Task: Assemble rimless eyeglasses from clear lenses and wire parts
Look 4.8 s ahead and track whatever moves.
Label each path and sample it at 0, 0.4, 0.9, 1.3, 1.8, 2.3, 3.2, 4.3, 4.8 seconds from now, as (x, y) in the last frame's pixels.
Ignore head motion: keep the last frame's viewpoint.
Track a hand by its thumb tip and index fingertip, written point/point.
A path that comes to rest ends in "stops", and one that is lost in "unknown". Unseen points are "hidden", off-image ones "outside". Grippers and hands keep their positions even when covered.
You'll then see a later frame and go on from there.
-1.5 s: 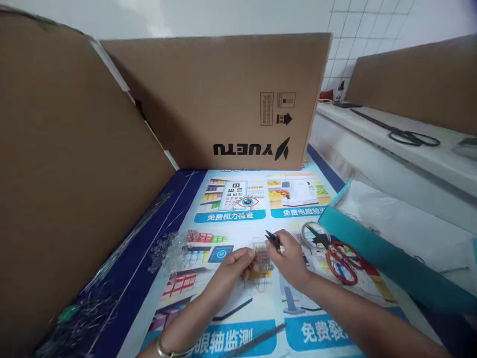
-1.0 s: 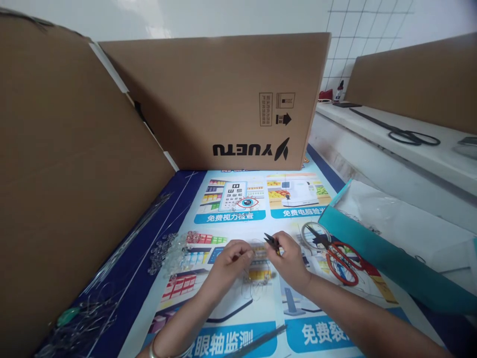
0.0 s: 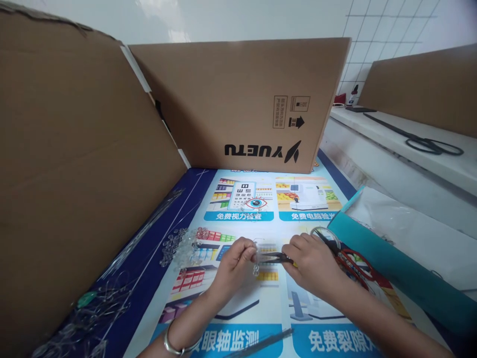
small black pliers with yellow handles: (281, 258) (297, 245) (282, 260) (277, 270) (278, 268) (280, 265) (281, 263) (279, 263) (277, 268)
thin wire frame with clear beads: (257, 263) (261, 257) (262, 265) (263, 274) (262, 274) (261, 271) (259, 266) (261, 271) (261, 276)
left hand: (252, 247)/(255, 257) (250, 249)/(254, 257) (254, 257)/(257, 264) (252, 256)/(255, 265) (250, 255)/(253, 264) (251, 254)/(255, 262) (249, 257)/(253, 263) (250, 259)/(255, 266) (252, 260)/(256, 267)
right hand: (285, 259)/(287, 257) (294, 251)/(295, 242) (280, 267)/(290, 264) (276, 278)/(287, 273) (277, 276)/(288, 271) (279, 271)/(289, 267) (279, 268)/(289, 264) (279, 269)/(288, 264) (277, 275)/(287, 270)

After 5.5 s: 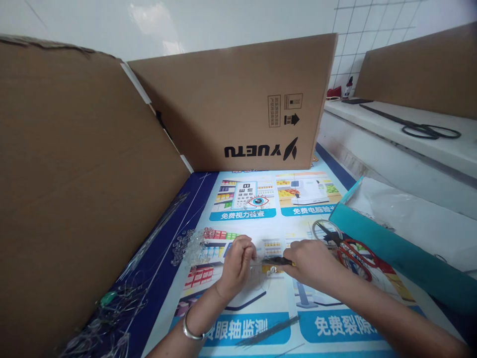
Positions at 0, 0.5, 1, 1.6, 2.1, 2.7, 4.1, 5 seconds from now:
small black pliers with yellow handles: (282, 262) (281, 262) (280, 256) stops
thin wire frame with clear beads: (265, 266) (263, 267) (260, 261) stops
left hand: (249, 248)/(254, 254) (251, 250)/(254, 253) (253, 249)/(253, 249) (254, 251)/(257, 252) (256, 250)/(259, 251) (256, 250)/(260, 252) stops
right hand: (281, 267)/(291, 262) (279, 267)/(289, 262) (279, 261)/(286, 256) (281, 255)/(285, 250) (282, 254)/(286, 250) (281, 256)/(285, 252) stops

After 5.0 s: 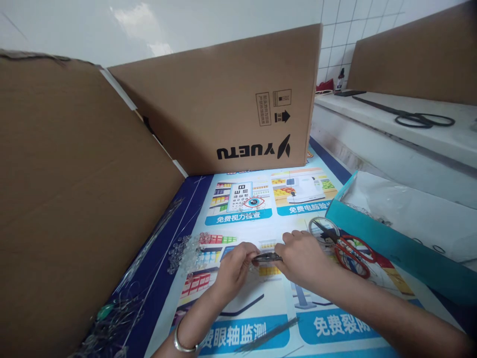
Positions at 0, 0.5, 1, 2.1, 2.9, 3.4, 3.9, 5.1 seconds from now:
right hand: (275, 261)/(282, 254) (275, 263)/(282, 258) (275, 262)/(282, 256) (276, 262)/(282, 258) (276, 263)/(283, 260) (275, 264)/(282, 261) (273, 263)/(281, 260) (274, 266)/(266, 263)

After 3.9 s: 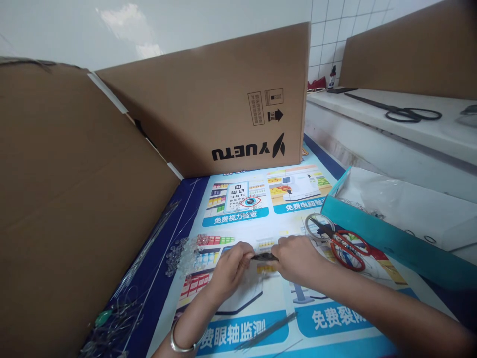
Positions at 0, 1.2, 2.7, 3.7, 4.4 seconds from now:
small black pliers with yellow handles: (269, 257) (266, 261) (263, 270) (270, 265) (276, 239)
left hand: (249, 255)/(254, 256) (247, 251)/(253, 253) (248, 259)/(252, 263) (250, 255)/(253, 256) (261, 267)/(259, 257)
right hand: (269, 261)/(278, 258) (271, 263)/(263, 261) (260, 268)/(260, 268) (272, 271)/(258, 258) (267, 248)/(269, 252)

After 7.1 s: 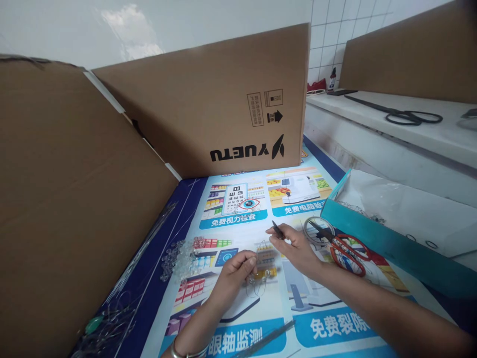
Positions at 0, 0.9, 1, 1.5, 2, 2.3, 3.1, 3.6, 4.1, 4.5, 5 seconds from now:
small black pliers with yellow handles: (280, 234) (277, 263) (278, 264) (277, 269) (277, 268) (278, 266) (277, 267) (277, 266) (277, 266) (277, 266) (277, 258)
thin wire frame with clear beads: (260, 274) (258, 284) (259, 286) (258, 291) (259, 292) (260, 290) (259, 289) (259, 289) (259, 289) (259, 288) (259, 273)
left hand: (255, 258)/(258, 262) (258, 266)/(259, 274) (258, 268)/(259, 277) (260, 274)/(259, 284) (260, 275)/(260, 285) (260, 273)/(259, 284) (262, 272)/(258, 282) (262, 272)/(259, 282) (262, 272)/(258, 282) (261, 272)/(258, 281) (253, 258)/(255, 265)
right hand: (274, 239)/(269, 234) (278, 269)/(282, 264) (279, 268)/(282, 264) (280, 274)/(279, 270) (283, 269)/(282, 265) (283, 267)/(285, 263) (283, 269)/(284, 263) (283, 269)/(284, 264) (283, 269)/(284, 264) (282, 270)/(284, 264) (278, 263)/(284, 260)

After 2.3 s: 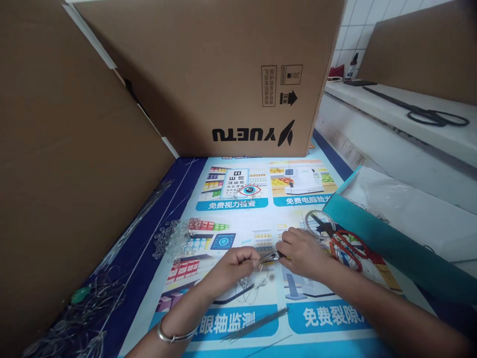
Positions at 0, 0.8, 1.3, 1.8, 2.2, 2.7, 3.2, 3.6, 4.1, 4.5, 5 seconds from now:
small black pliers with yellow handles: (276, 256) (275, 257) (275, 255) (275, 255) (275, 255) (276, 247) (282, 236) (277, 240) (283, 241) stops
thin wire frame with clear beads: (256, 277) (256, 276) (256, 276) (256, 276) (256, 275) (257, 261) (257, 249) (264, 255) (268, 259) (268, 257) (266, 255)
left hand: (260, 261)/(257, 271) (261, 261)/(257, 270) (262, 261)/(257, 270) (261, 260)/(257, 269) (260, 260)/(256, 269) (253, 245)/(254, 253) (244, 236)/(247, 241) (253, 242)/(257, 247) (260, 248)/(264, 248) (275, 265)/(267, 249) (272, 269)/(259, 261)
right hand: (281, 257)/(283, 253) (281, 259)/(282, 253) (281, 259)/(282, 254) (280, 259)/(281, 254) (279, 259)/(281, 254) (277, 253)/(283, 250) (276, 245)/(277, 247) (271, 250)/(275, 252) stops

